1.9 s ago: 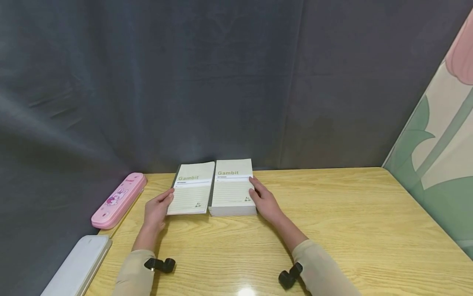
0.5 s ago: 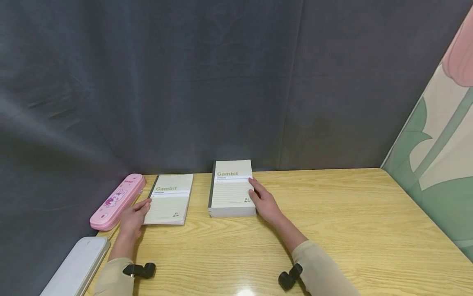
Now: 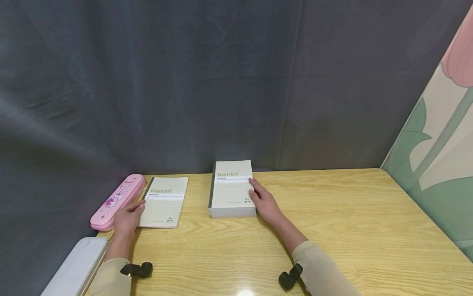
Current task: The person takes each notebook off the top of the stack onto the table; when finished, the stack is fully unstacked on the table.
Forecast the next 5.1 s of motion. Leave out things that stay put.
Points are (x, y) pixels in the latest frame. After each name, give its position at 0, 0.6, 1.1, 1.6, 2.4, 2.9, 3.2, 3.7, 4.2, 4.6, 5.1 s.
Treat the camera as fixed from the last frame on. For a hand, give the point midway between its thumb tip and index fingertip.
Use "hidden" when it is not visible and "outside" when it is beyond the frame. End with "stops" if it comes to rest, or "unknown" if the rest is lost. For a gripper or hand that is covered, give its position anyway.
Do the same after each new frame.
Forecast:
cream Gambit notebook: (232, 183) (232, 183) (232, 183) (232, 183) (232, 182) (234, 184) (238, 184) (242, 185) (242, 185) (242, 185) (236, 187)
stack of notebooks: (232, 190) (232, 190) (232, 190) (232, 190) (233, 190) (235, 190) (238, 191) (242, 192) stops
left hand: (147, 204) (142, 205) (142, 204) (170, 193) (218, 189) (221, 190) (224, 190) (227, 191) (231, 189) (230, 190) (224, 190)
right hand: (255, 184) (255, 184) (255, 184) (255, 184) (257, 183) (260, 184) (262, 185) (266, 186) stops

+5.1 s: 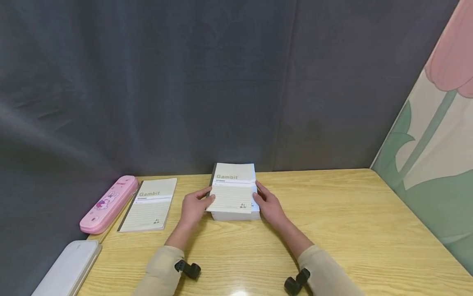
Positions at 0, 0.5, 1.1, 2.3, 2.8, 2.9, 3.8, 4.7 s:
cream Gambit notebook: (231, 187) (223, 189) (211, 189) (192, 194) (195, 200) stops
left hand: (218, 191) (209, 193) (196, 194) (178, 202) (181, 205) (180, 205) (178, 204) (216, 188)

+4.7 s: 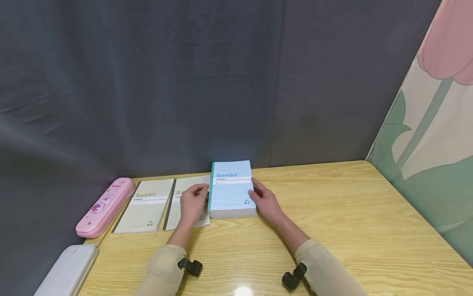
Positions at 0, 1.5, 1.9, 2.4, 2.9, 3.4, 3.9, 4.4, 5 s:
blue Gambit notebook: (231, 184) (235, 185) (238, 184) (246, 185) (254, 185) (262, 184) (269, 184) (277, 184) (277, 188)

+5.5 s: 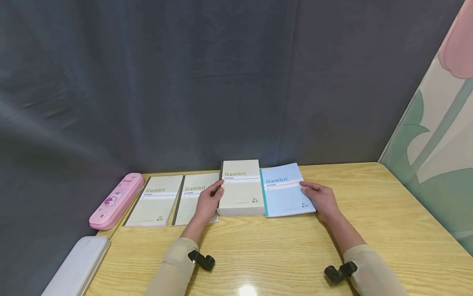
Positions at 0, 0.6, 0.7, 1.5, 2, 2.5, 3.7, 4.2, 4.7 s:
right hand: (307, 185) (305, 190) (304, 191) (303, 186) (283, 184) (266, 180) (262, 182) (265, 181) (269, 181)

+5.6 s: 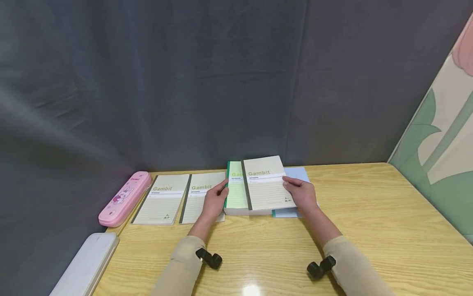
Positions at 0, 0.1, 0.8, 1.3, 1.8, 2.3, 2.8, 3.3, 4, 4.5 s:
cream Gambit notebook: (267, 183) (269, 182) (278, 181) (289, 182) (295, 184) (302, 185) (306, 186) (316, 185) (328, 189) (337, 191)
right hand: (289, 180) (291, 180) (300, 180) (310, 181) (317, 183) (324, 184) (329, 184) (338, 184) (351, 187) (360, 187)

